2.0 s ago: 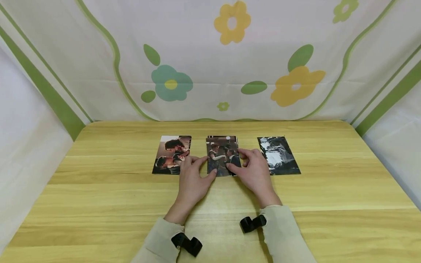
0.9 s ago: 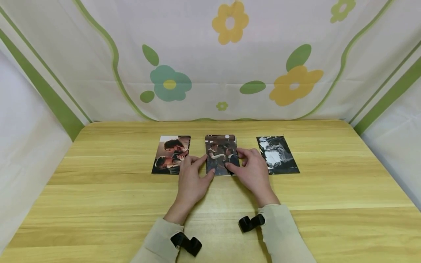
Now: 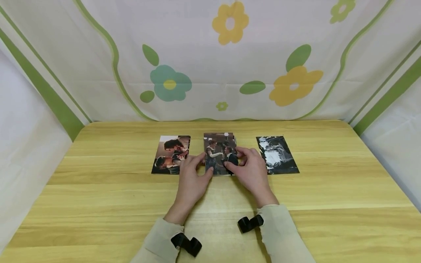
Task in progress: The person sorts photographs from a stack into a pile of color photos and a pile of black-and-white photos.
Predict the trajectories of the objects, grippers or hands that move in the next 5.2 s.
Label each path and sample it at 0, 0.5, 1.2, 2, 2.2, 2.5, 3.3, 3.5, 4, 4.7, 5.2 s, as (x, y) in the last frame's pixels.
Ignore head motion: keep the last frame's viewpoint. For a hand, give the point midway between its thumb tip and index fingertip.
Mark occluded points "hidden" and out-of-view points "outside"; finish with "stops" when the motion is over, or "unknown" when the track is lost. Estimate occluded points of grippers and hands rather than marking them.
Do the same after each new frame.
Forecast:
color photo of a person in a vest facing a person in a suit: (220, 154) (219, 152) (215, 143) (212, 144) (212, 144) (209, 145) (205, 144) (197, 146) (171, 149) (171, 153) (172, 154)
left hand: (209, 162) (206, 159) (200, 151) (195, 150) (194, 150) (192, 150) (188, 150) (181, 151) (152, 154) (153, 158) (153, 161)
right hand: (231, 156) (230, 154) (230, 147) (226, 148) (225, 149) (223, 151) (219, 151) (211, 155) (184, 159) (181, 164) (179, 163)

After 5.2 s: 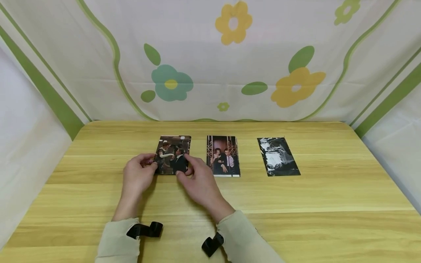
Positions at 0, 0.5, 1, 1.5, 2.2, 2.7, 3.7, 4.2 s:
left hand: (154, 161) (154, 161) (153, 161) (153, 159) (178, 158) (210, 168) stops
right hand: (179, 164) (179, 165) (180, 167) (180, 166) (200, 158) (237, 153) (232, 159) (232, 159)

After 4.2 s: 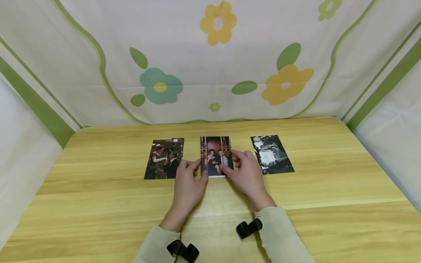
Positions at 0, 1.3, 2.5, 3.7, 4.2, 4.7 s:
color photo of two seated people against a red backdrop: (216, 156) (217, 157) (217, 155) (211, 145) (206, 148) (206, 148)
left hand: (203, 168) (205, 169) (204, 166) (194, 156) (190, 156) unknown
right hand: (226, 159) (228, 159) (228, 159) (225, 148) (222, 150) (221, 150)

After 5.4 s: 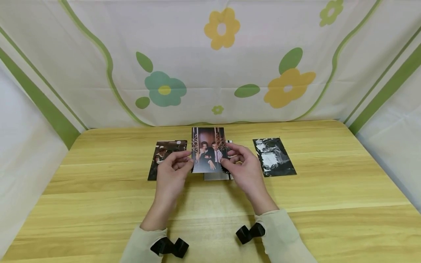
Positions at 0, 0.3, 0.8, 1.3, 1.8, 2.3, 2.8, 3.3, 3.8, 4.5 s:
color photo of two seated people against a red backdrop: (209, 150) (209, 150) (204, 150) (191, 152) (174, 154) (166, 159) stops
left hand: (192, 158) (191, 158) (187, 158) (172, 157) (154, 160) (146, 166) stops
right hand: (224, 152) (222, 153) (221, 154) (207, 159) (189, 165) (177, 169) (180, 170) (180, 171) (179, 175) (177, 175)

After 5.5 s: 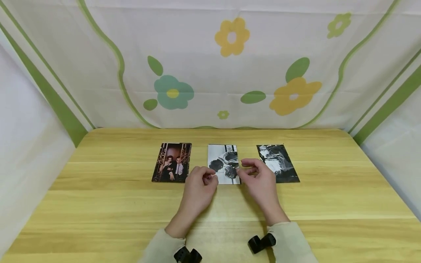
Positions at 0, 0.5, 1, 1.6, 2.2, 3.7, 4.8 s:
left hand: (216, 179) (210, 175) (211, 174) (211, 174) (212, 175) (210, 174) (209, 172)

